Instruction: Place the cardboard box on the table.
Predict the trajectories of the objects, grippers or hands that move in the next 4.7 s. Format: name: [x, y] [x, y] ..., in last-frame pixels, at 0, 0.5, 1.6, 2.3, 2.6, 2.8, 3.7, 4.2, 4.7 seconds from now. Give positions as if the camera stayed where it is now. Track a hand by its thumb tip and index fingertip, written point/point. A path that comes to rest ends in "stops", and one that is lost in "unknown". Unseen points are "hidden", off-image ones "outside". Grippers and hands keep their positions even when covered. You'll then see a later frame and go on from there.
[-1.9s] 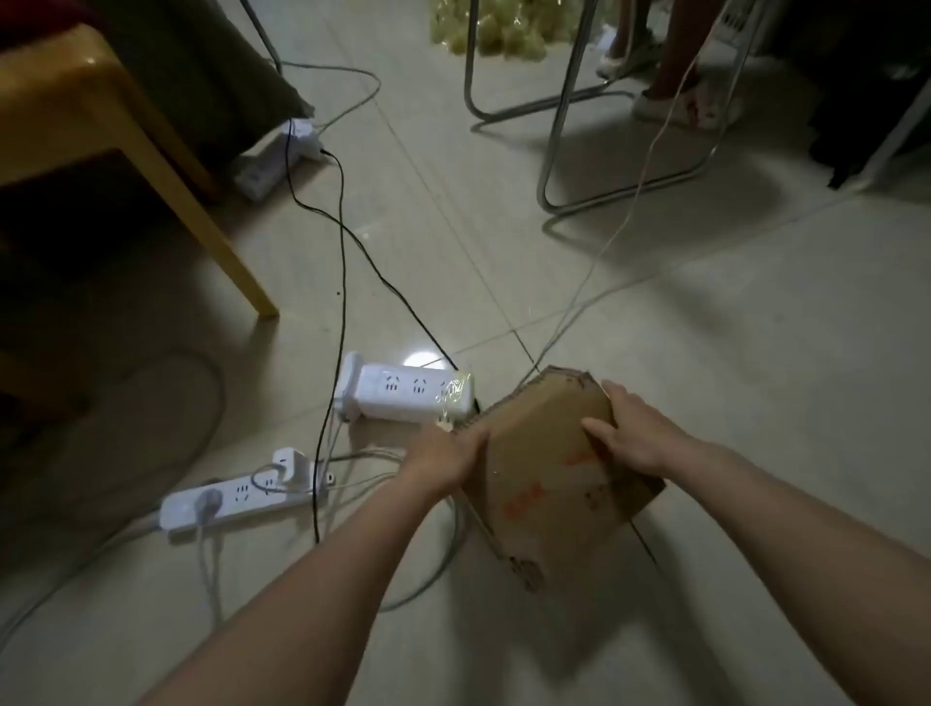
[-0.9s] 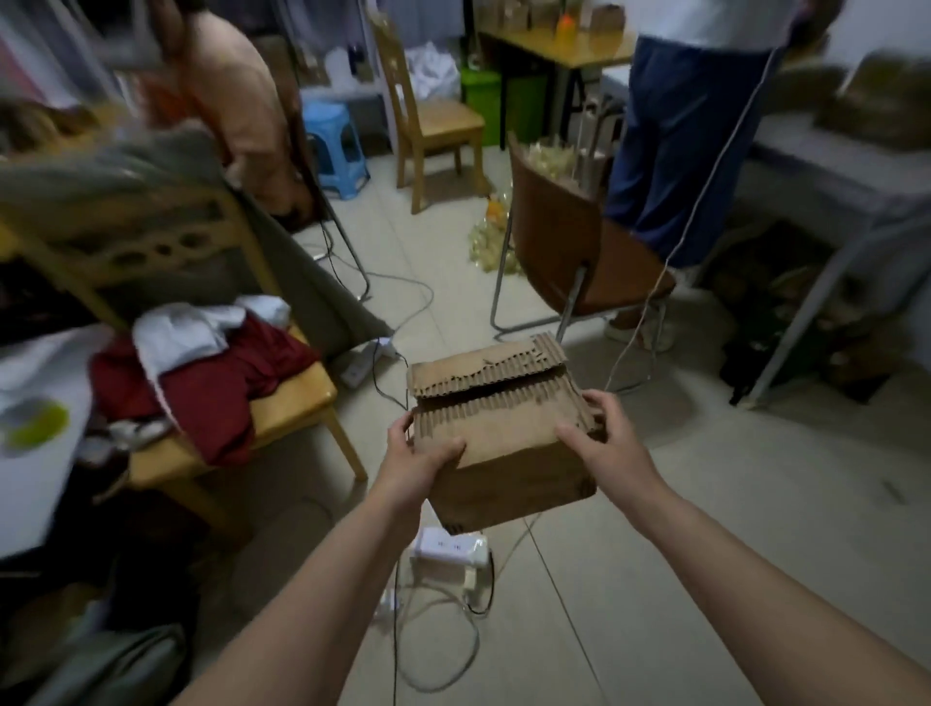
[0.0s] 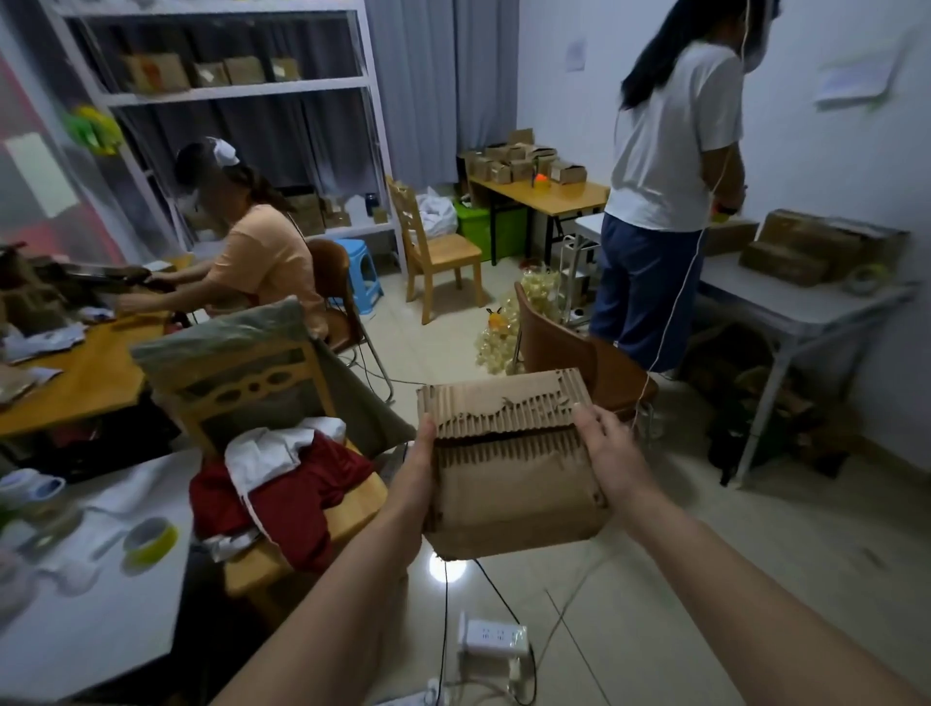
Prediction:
cardboard box with torn corrugated flaps: [509, 461] [557, 341] [467, 225] [453, 190] [449, 178] [444, 175] [469, 156] [489, 153] [510, 161]
left hand: [431, 405]/[462, 437] [496, 301]/[528, 323] [432, 202]/[442, 216] [425, 171]/[431, 183] [426, 165]/[433, 171] [426, 162]/[432, 172] [454, 146]/[459, 151] [478, 144]/[482, 151] [500, 152]/[504, 160]
right hand: [580, 399]/[579, 397] [608, 305]/[595, 308] [496, 203]/[491, 208] [474, 173]/[470, 179] [469, 165]/[466, 168] [463, 162]/[460, 165] [486, 145]/[482, 150] [504, 143]/[502, 149] [527, 152]/[520, 158]

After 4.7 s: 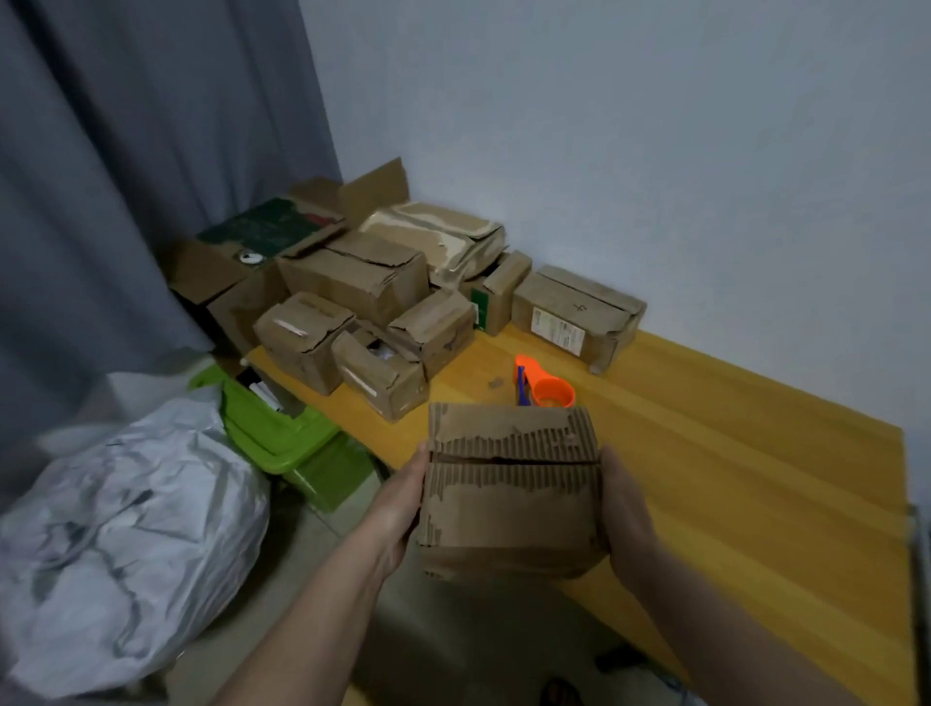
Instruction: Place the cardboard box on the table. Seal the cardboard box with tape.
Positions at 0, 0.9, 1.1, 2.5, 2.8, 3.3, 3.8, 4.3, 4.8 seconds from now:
cardboard box with torn corrugated flaps: [512, 489] [623, 446] [603, 429] stops
orange and blue tape dispenser: [541, 386] [541, 386] [541, 386] [531, 366] [507, 299] [592, 314] [657, 349] [661, 356] [651, 363]
left hand: [430, 437]/[462, 460] [583, 400]/[577, 412] [568, 384]/[574, 391] [445, 365]/[444, 361] [473, 339]/[472, 326] [542, 229]/[581, 265] [624, 275]/[639, 284] [623, 301]/[623, 311] [605, 315]/[606, 315]
right hand: [602, 442]/[562, 461] [703, 428]/[681, 443] [676, 420]/[660, 442] [530, 370]/[529, 374] [505, 311]/[512, 322] [611, 333]/[607, 329] [663, 338]/[658, 350] [655, 342]/[663, 352] [643, 339]/[644, 351]

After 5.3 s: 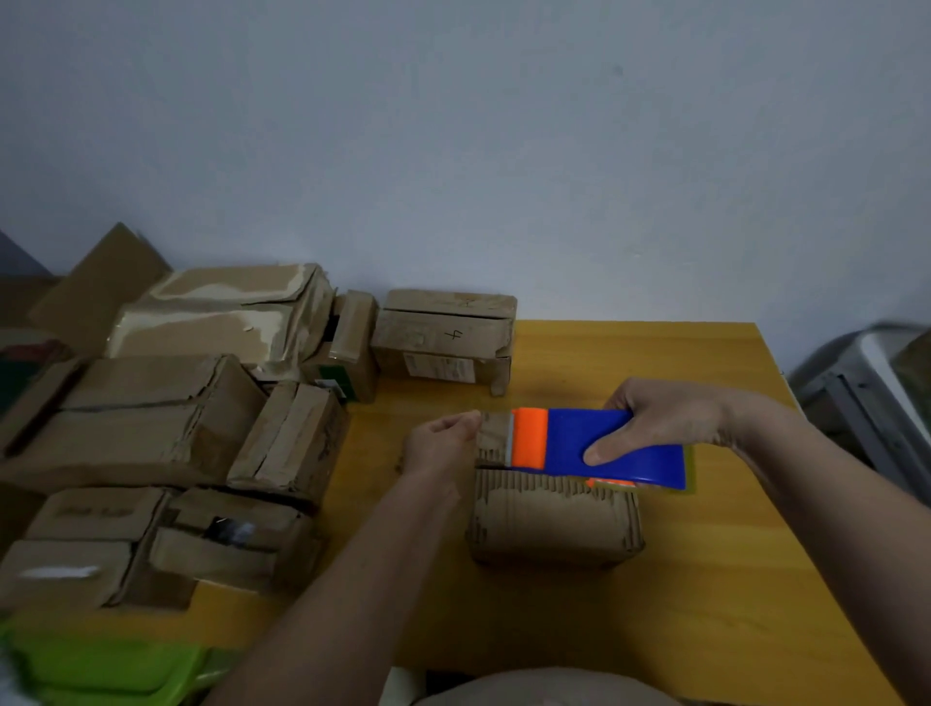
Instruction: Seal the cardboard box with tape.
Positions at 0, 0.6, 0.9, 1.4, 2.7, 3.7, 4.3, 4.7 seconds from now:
cardboard box with torn corrugated flaps: [554, 499] [554, 499] [556, 502] [563, 503] [566, 492] [569, 485] [560, 472] [556, 471]
orange and blue tape dispenser: [599, 447] [569, 455] [555, 457] [554, 457] [588, 452] [624, 453] [687, 467] [687, 466]
left hand: [477, 412]/[475, 415] [455, 434]/[461, 440] [447, 445]/[452, 461] [462, 464]/[446, 466] [536, 528]/[498, 438] [565, 533]/[522, 423] [573, 537]/[547, 434] [619, 540]/[586, 436]
right hand: [585, 458]/[592, 457] [534, 453]/[557, 453] [520, 456]/[546, 457] [510, 452]/[543, 452] [554, 445]/[587, 452] [581, 455]/[610, 451] [647, 464]/[675, 469] [645, 459]/[672, 465]

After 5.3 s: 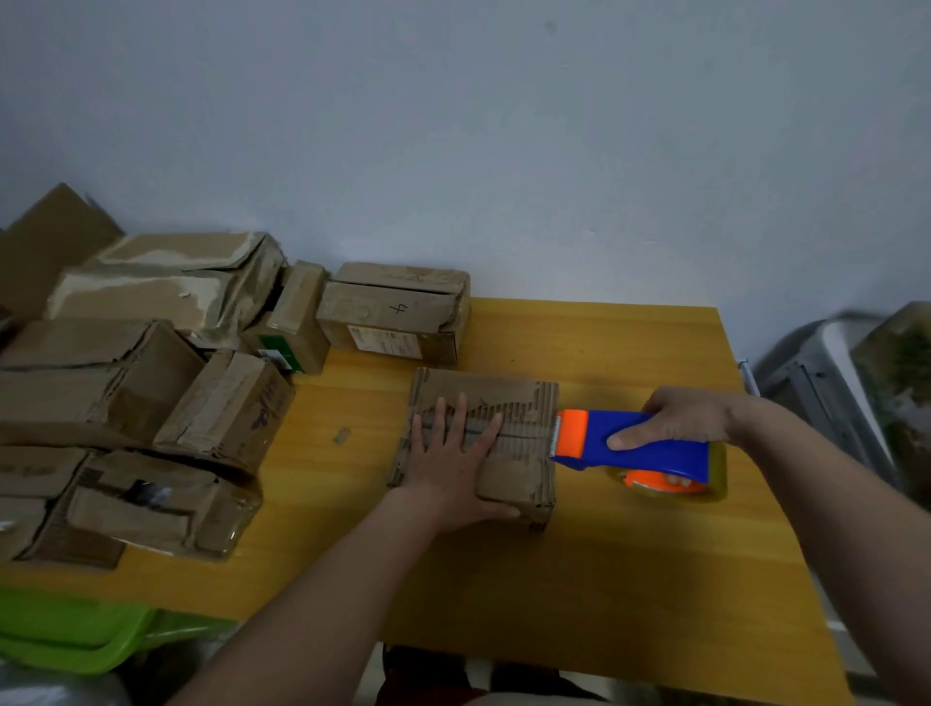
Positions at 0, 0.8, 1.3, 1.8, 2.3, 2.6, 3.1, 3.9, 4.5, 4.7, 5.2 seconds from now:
cardboard box with torn corrugated flaps: [477, 444] [455, 432] [459, 428] [457, 433] [462, 435] [463, 435] [463, 434] [462, 433] [441, 423] stops
orange and blue tape dispenser: [637, 448] [612, 444] [652, 447] [642, 448] [652, 456] [645, 460] [631, 449] [622, 484] stops
left hand: [517, 513]/[497, 411] [538, 492]/[522, 400] [555, 498]/[526, 400] [464, 417]/[410, 385] [432, 406]/[377, 393] [430, 404]/[376, 391] [431, 404]/[375, 391] [407, 403]/[401, 421] [414, 416]/[396, 377] [428, 458]/[427, 407] [426, 452]/[415, 403]
right hand: [603, 446]/[630, 451] [589, 448]/[605, 448] [623, 451]/[641, 456] [617, 450]/[631, 454] [633, 466]/[647, 468] [611, 466]/[635, 466] [619, 448]/[651, 463] [521, 424]/[523, 406] [477, 401]/[514, 383] [412, 457]/[437, 418] [414, 445]/[434, 408]

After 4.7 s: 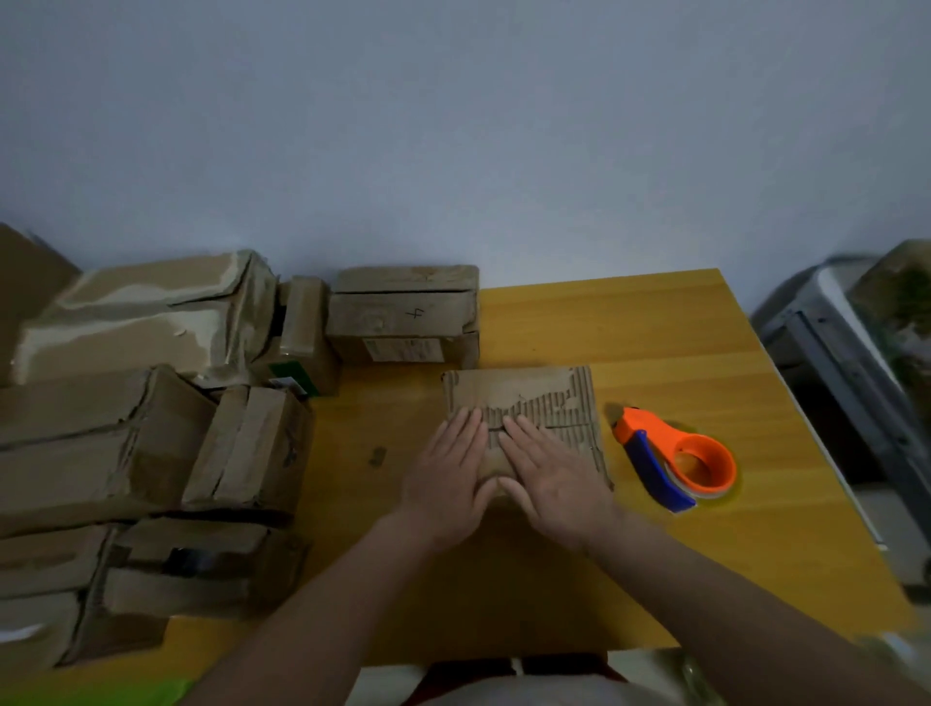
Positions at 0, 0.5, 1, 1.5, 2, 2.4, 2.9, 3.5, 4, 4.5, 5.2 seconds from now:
cardboard box with torn corrugated flaps: [521, 432] [517, 435] [509, 445] [501, 444] [541, 399] [544, 389] [551, 386] [563, 412] stops
orange and blue tape dispenser: [673, 457] [673, 457] [673, 457] [673, 457] [673, 457] [676, 451] [669, 401] [652, 383] [612, 411] [609, 409] [638, 431]
left hand: [501, 470]/[484, 416] [495, 463]/[469, 413] [479, 443]/[449, 380] [586, 522]/[528, 428] [500, 457]/[576, 403] [560, 449]/[573, 396] [585, 430]/[571, 382] [589, 303]/[609, 322] [566, 332]/[572, 335] [539, 345]/[534, 349] [473, 400]/[469, 405]
right hand: [496, 475]/[498, 426] [499, 462]/[493, 416] [561, 445]/[579, 418] [576, 430]/[591, 434] [612, 430]/[636, 452] [641, 476]/[684, 448] [684, 432]/[692, 439] [704, 414]/[668, 404] [637, 446]/[594, 429] [610, 433]/[600, 432] [601, 412]/[622, 421]

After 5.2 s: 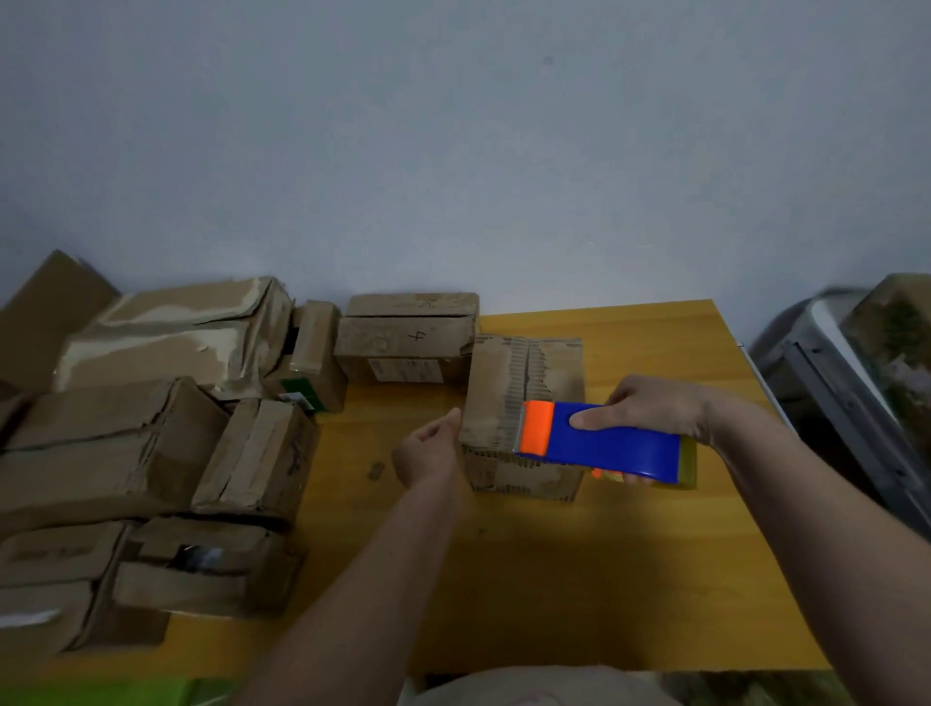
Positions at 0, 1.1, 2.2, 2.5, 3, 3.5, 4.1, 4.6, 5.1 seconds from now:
cardboard box with torn corrugated flaps: [522, 412] [513, 402] [542, 424] [547, 424] [554, 421] [562, 418] [555, 421] [559, 412] [535, 407]
orange and blue tape dispenser: [607, 443] [571, 443] [642, 460] [697, 465] [693, 461] [723, 460] [718, 470] [687, 484] [693, 493]
left hand: [459, 413]/[455, 418] [459, 458]/[455, 393] [526, 502]/[531, 427] [527, 501]/[531, 429] [573, 517]/[571, 429] [576, 516]/[585, 428] [584, 512]/[584, 426] [510, 494]/[502, 421] [478, 490]/[491, 420]
right hand: [569, 423]/[592, 433] [532, 429]/[542, 413] [599, 446]/[629, 460] [654, 452]/[681, 468] [658, 451]/[679, 465] [674, 451]/[709, 464] [683, 454]/[718, 471] [664, 499]/[690, 492] [591, 439]/[592, 425]

